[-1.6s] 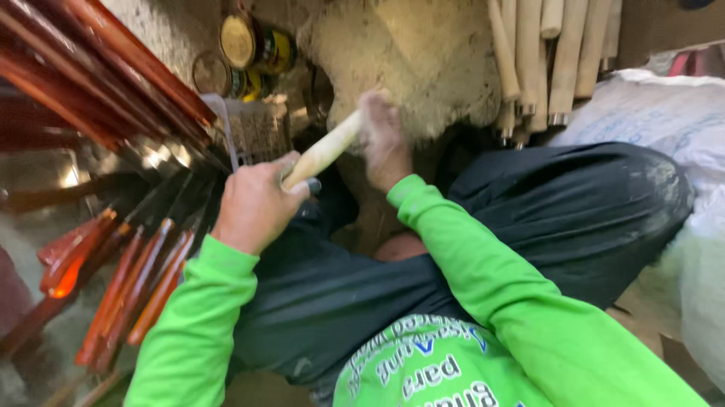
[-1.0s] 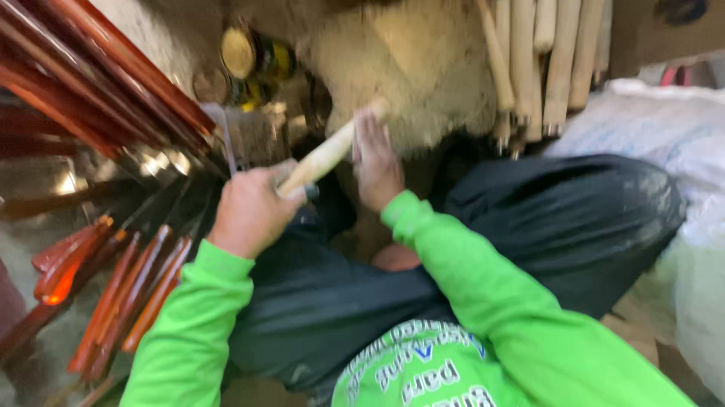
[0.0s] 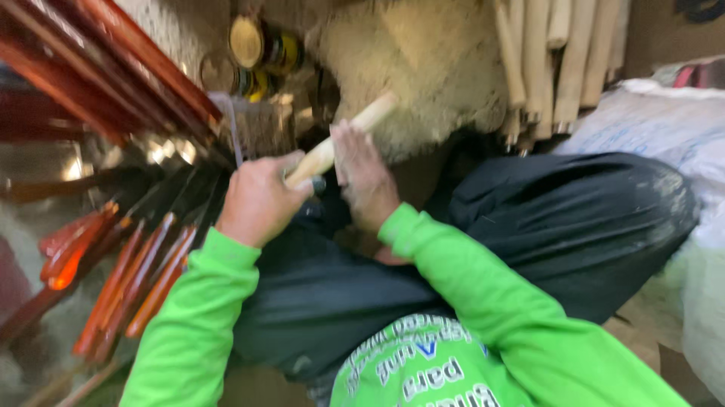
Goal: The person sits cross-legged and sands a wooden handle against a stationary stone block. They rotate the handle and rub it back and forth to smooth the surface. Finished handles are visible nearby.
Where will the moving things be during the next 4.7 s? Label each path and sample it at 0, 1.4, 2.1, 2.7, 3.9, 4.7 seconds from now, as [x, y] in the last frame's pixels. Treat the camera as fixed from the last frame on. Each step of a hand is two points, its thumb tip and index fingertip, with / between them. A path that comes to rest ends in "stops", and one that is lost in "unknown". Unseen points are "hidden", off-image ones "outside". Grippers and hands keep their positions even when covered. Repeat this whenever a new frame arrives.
small piece of sandpaper: [339, 159] [339, 160] [343, 157] [375, 115] [348, 150] [370, 133]
right hand: [361, 152]/[354, 117] [354, 145]/[354, 110] [359, 153]/[352, 112] [373, 135]/[370, 95] [361, 145]/[357, 104] [375, 140]/[371, 95]

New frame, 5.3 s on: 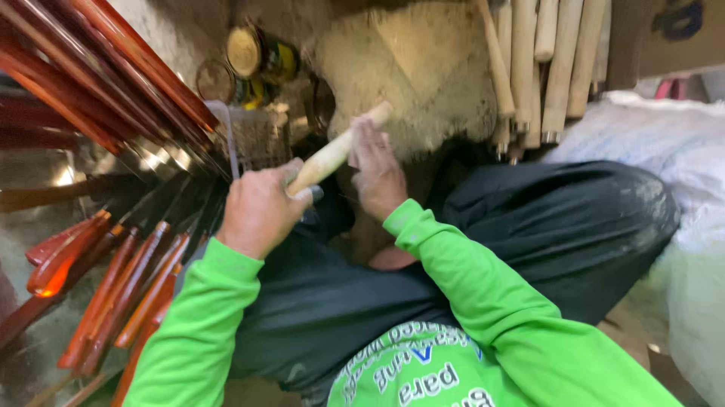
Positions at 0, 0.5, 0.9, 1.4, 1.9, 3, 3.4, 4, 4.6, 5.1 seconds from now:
small piece of sandpaper: [355, 149] [373, 131] [376, 121] [368, 141] [365, 142] [372, 135] [381, 131] [365, 147] [387, 124] [339, 167]
right hand: [367, 152]/[363, 106] [376, 137]/[371, 98] [377, 136]/[372, 98] [370, 146]/[373, 101] [374, 152]/[370, 103] [373, 153]/[374, 103] [375, 156]/[380, 103] [371, 166]/[375, 112] [387, 136]/[392, 85] [353, 172]/[338, 130]

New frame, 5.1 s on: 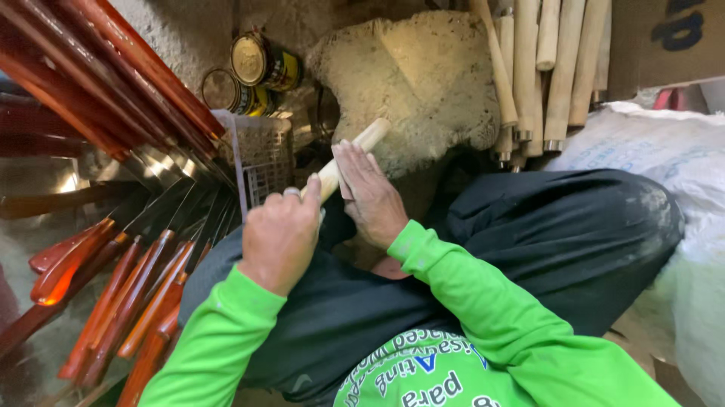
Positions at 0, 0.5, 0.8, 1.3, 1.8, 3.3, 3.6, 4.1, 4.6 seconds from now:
small piece of sandpaper: [343, 175] [372, 149] [361, 163] [377, 138] [353, 169] [355, 166] [369, 153] [351, 169] [366, 151]
right hand: [357, 180]/[343, 138] [379, 166]/[372, 122] [371, 166]/[364, 129] [374, 158]/[365, 122] [362, 172]/[352, 134] [370, 175]/[360, 131] [375, 176]/[369, 127] [366, 175]/[358, 136] [368, 160]/[359, 125]

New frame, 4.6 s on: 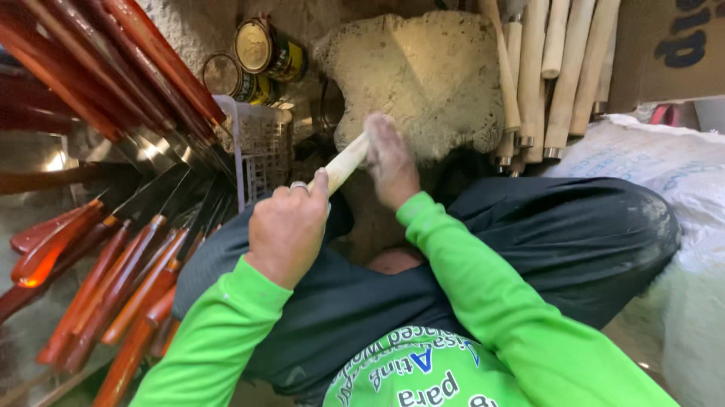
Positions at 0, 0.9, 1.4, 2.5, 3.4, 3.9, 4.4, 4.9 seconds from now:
small piece of sandpaper: [369, 147] [377, 135] [359, 163] [375, 150] [362, 155] [369, 155] [382, 142] [357, 164]
left hand: [321, 203]/[321, 175] [335, 207]/[324, 173] [336, 204]/[326, 166] [342, 208]/[344, 170] [338, 212]/[337, 173] [333, 208]/[324, 171] [328, 205]/[318, 171] [328, 204]/[314, 173]
right hand: [370, 157]/[364, 121] [382, 147]/[374, 106] [365, 164]/[353, 128] [380, 166]/[369, 131] [373, 162]/[360, 130] [377, 159]/[369, 127] [382, 162]/[377, 119] [369, 169]/[359, 129]

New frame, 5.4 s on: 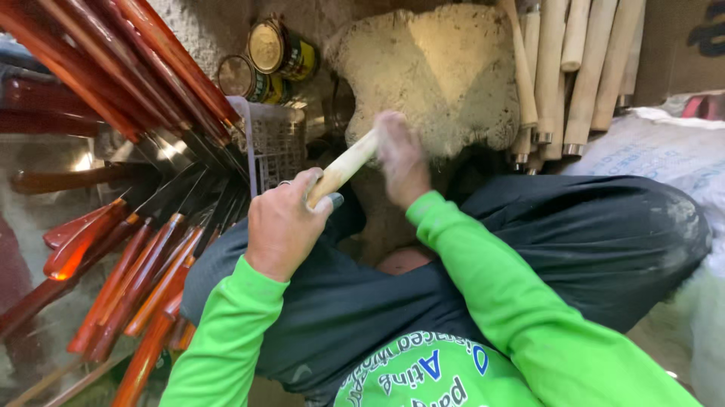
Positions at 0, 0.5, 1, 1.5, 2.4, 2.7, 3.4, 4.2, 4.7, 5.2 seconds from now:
pale wooden handle with metal ferrule: [341, 171] [341, 168] [340, 169] [343, 171] [348, 173] [373, 182] [429, 193] [443, 192] [461, 182] [456, 180]
small piece of sandpaper: [381, 145] [386, 138] [371, 153] [384, 134] [422, 122] [431, 124] [419, 162] [409, 141] [435, 151] [460, 185]
left hand: [335, 200]/[319, 175] [334, 197]/[318, 171] [334, 199]/[319, 173] [340, 202]/[327, 174] [342, 209]/[327, 179] [378, 234]/[353, 199] [412, 196]/[381, 164] [399, 155]/[396, 148] [442, 177]/[441, 143] [467, 210]/[457, 171]
right hand: [381, 159]/[377, 123] [391, 155]/[384, 114] [383, 165]/[375, 117] [382, 154]/[374, 120] [420, 126]/[413, 88] [434, 124]/[425, 101] [431, 159]/[409, 140] [476, 208]/[451, 175] [507, 236]/[496, 191] [498, 220]/[490, 185]

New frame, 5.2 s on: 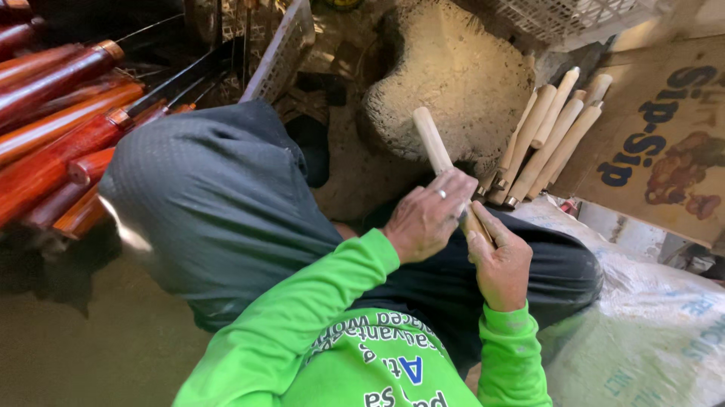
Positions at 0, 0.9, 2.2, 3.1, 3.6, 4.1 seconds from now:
small piece of sandpaper: [462, 194] [443, 155] hidden hidden hidden hidden
left hand: [455, 216]/[469, 182] [428, 169]/[449, 138] [434, 152]/[441, 122] [432, 156]/[439, 120] [438, 160]/[443, 123] [434, 150]/[439, 121]
right hand: [472, 235]/[476, 205] [468, 220]/[476, 192] [472, 219]/[477, 195] [458, 218]/[465, 189] [461, 220]/[466, 194] [466, 221]/[471, 195]

